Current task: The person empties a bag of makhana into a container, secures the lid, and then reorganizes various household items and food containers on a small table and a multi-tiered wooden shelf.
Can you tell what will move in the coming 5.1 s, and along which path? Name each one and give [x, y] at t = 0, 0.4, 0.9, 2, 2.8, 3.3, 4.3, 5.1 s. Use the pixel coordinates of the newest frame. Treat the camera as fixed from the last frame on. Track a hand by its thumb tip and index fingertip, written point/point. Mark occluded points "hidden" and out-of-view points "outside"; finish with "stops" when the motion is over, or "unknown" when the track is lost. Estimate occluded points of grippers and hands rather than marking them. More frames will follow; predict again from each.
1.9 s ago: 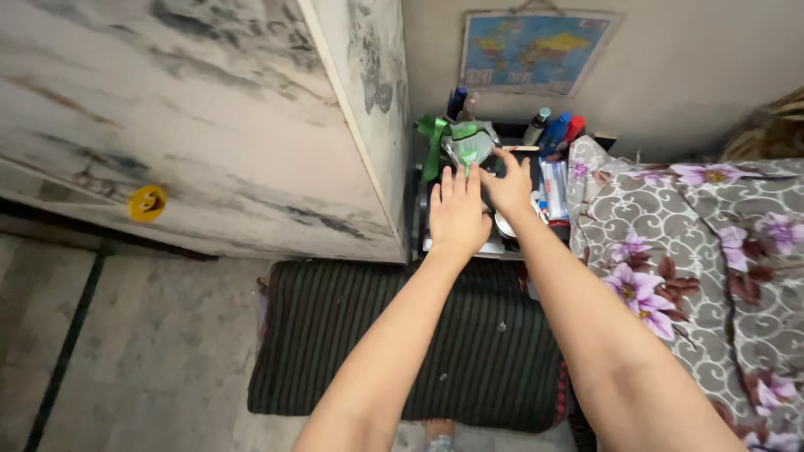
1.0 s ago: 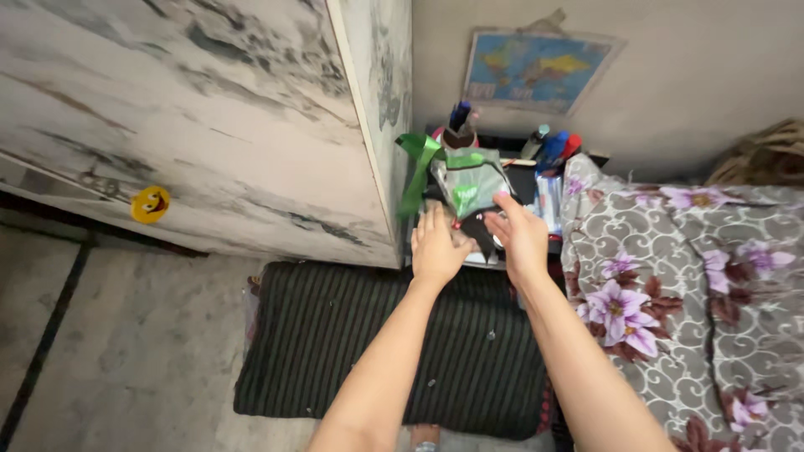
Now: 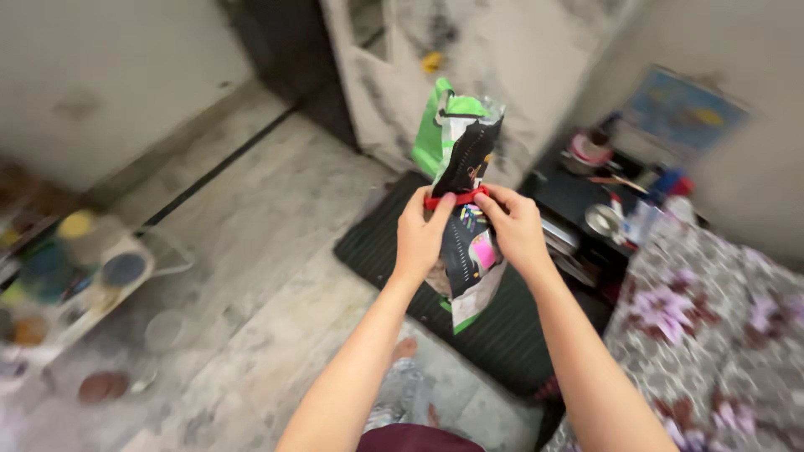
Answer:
black and green makhana bag: [462, 201] [269, 251] [30, 390] [47, 333] [115, 339] [132, 334] [144, 323] [147, 311]
red bag clip: [459, 198] [252, 262] outside [95, 274] [221, 325] stops
left hand: [450, 195]/[446, 193] [236, 258]/[228, 262] [19, 408]/outside [44, 340]/[11, 341] [123, 350]/[102, 360] [122, 344]/[100, 353] [113, 365]/[117, 356] [125, 355]/[124, 344]
right hand: [478, 197]/[475, 188] [276, 241]/[276, 234] [24, 366]/[20, 369] [113, 272]/[107, 274] [204, 317]/[213, 314] [129, 320]/[131, 320] [139, 295]/[144, 295] [193, 296]/[184, 303]

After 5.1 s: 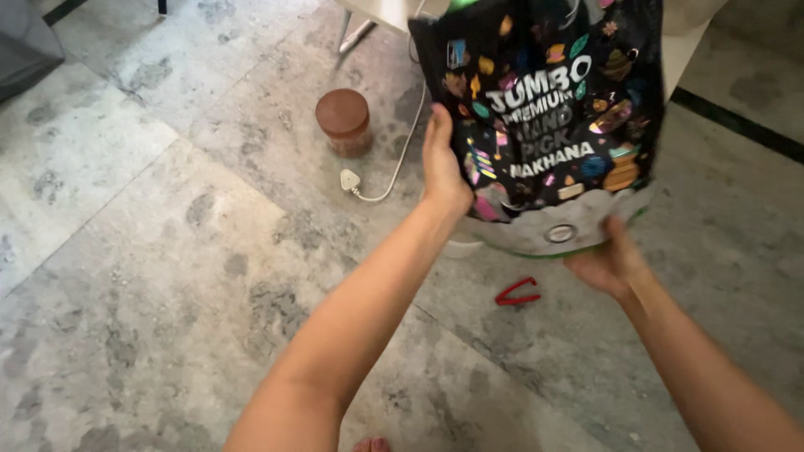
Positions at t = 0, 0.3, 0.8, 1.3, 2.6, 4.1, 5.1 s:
black and green makhana bag: [543, 119] [586, 146] [587, 176] [588, 168] [591, 149] [574, 142] [547, 134]
left hand: [436, 106]/[458, 96] [463, 179]/[468, 151] [461, 157]/[459, 147] [460, 188]/[465, 157] [418, 139]/[435, 149] [394, 153]/[394, 149] [443, 166]/[441, 158]
right hand: [614, 218]/[563, 193] [669, 213]/[652, 198] [683, 220]/[676, 205] [699, 190]/[708, 193] [669, 151]/[693, 124] [614, 146]/[636, 61] [640, 150]/[710, 10]

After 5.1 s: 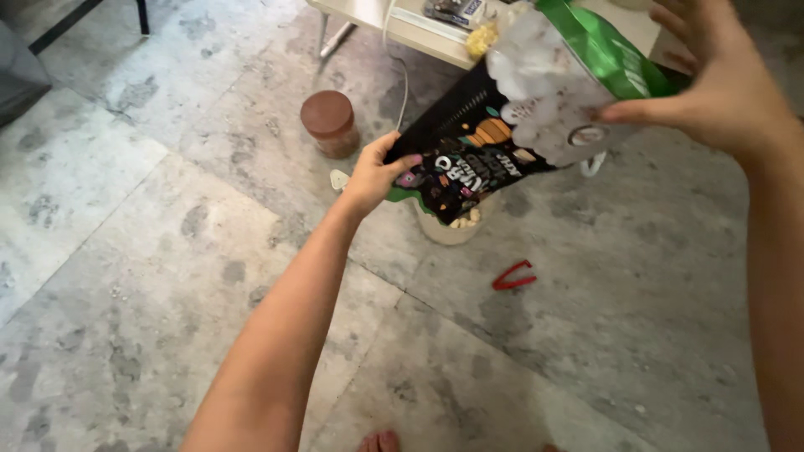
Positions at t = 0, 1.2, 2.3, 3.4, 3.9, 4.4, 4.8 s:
black and green makhana bag: [518, 119] [513, 106] [504, 105] [507, 106] [545, 160] [507, 105] [515, 107]
left hand: [419, 159]/[417, 150] [409, 153]/[409, 136] [409, 153]/[408, 138] [387, 181]/[377, 160] [394, 185]/[391, 167] [393, 185]/[388, 157] [397, 184]/[390, 158]
right hand: [610, 128]/outside [545, 165]/[547, 153] [527, 173]/[529, 148] [512, 183]/[514, 169] [524, 181]/[525, 160] [518, 182]/[519, 166] [519, 179]/[519, 167]

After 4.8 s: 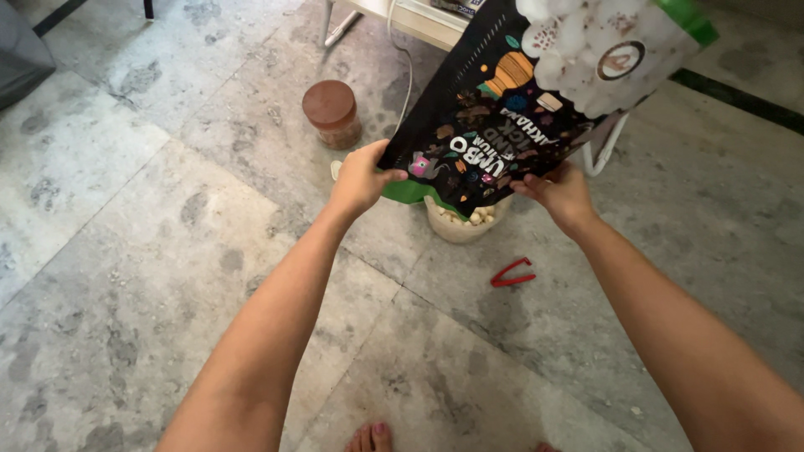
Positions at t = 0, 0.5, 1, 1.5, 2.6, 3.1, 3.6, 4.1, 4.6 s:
black and green makhana bag: [528, 100] [527, 97] [523, 98] [520, 88] [520, 91] [515, 88] [512, 93] [511, 92] [501, 78]
left hand: [405, 177]/[398, 151] [403, 177]/[399, 146] [400, 179]/[394, 153] [401, 179]/[397, 151] [398, 173]/[393, 152] [401, 176]/[395, 154] [423, 134]/[414, 106] [428, 133]/[422, 112] [389, 81]/[397, 81]
right hand: [529, 175]/[529, 163] [535, 173]/[542, 144] [539, 164]/[546, 141] [535, 168]/[537, 145] [541, 157]/[543, 143] [539, 161]/[547, 141] [528, 171]/[531, 153] [589, 108]/[580, 101] [585, 102]/[578, 103]

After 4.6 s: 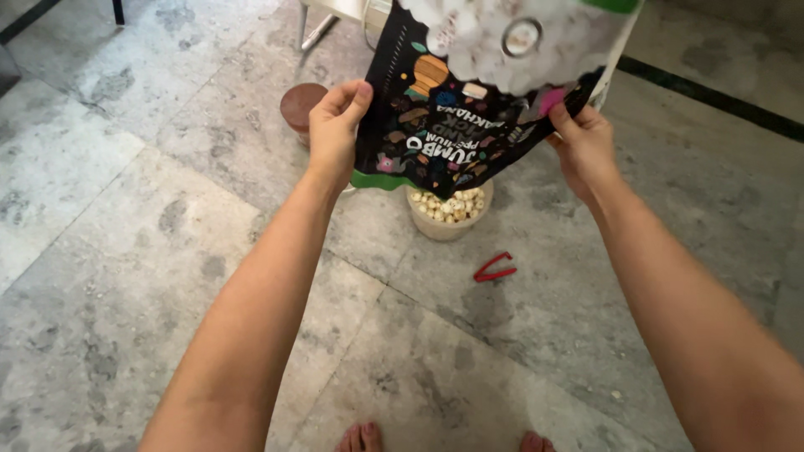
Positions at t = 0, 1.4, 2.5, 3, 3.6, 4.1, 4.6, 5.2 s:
black and green makhana bag: [475, 82] [483, 67] outside [369, 69] [390, 77] [426, 76] [400, 114] [417, 133]
left hand: [364, 87]/[373, 87] [366, 146]/[364, 138] outside outside outside [301, 135]/[345, 138] [292, 167]/[314, 159] [302, 169]/[320, 168]
right hand: [556, 104]/[550, 105] [531, 138]/[526, 130] [604, 26]/[599, 3] outside/[504, 17] [488, 68]/[486, 69] [476, 93]/[466, 93] [506, 115]/[526, 84] [514, 119]/[521, 111]

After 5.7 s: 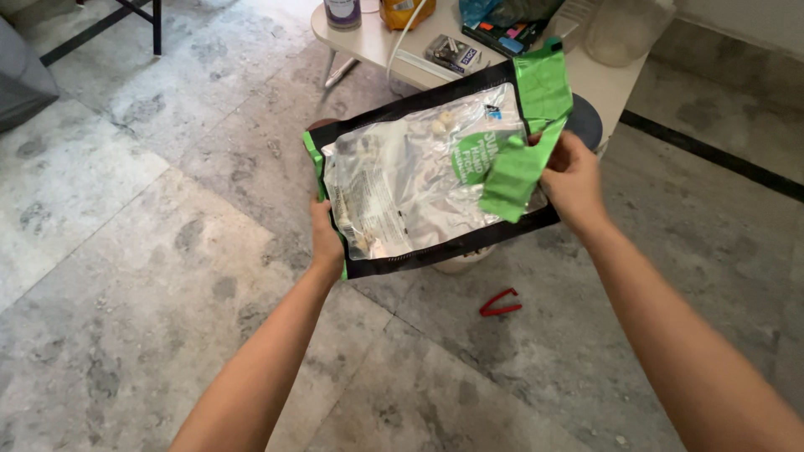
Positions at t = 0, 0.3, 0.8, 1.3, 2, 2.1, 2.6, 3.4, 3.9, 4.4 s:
black and green makhana bag: [440, 169] [446, 186] [459, 177] [482, 212] [488, 239] [487, 239] [464, 191] [397, 172] [380, 172] [370, 163]
left hand: [325, 202]/[328, 187] [325, 197]/[333, 192] [320, 178]/[334, 179] [333, 175]/[342, 181] [350, 167]/[355, 175] [347, 161]/[352, 169] [316, 143]/[324, 149] [264, 155]/[273, 163] [250, 160]/[259, 170] [243, 164]/[251, 171]
right hand: [531, 164]/[537, 143] [521, 166]/[517, 167] [560, 173]/[533, 163] [455, 241]/[434, 209] [396, 277]/[377, 261] [399, 271]/[389, 257] [413, 239]/[415, 228] [474, 235]/[453, 216] [478, 239]/[465, 224] [482, 203]/[469, 193]

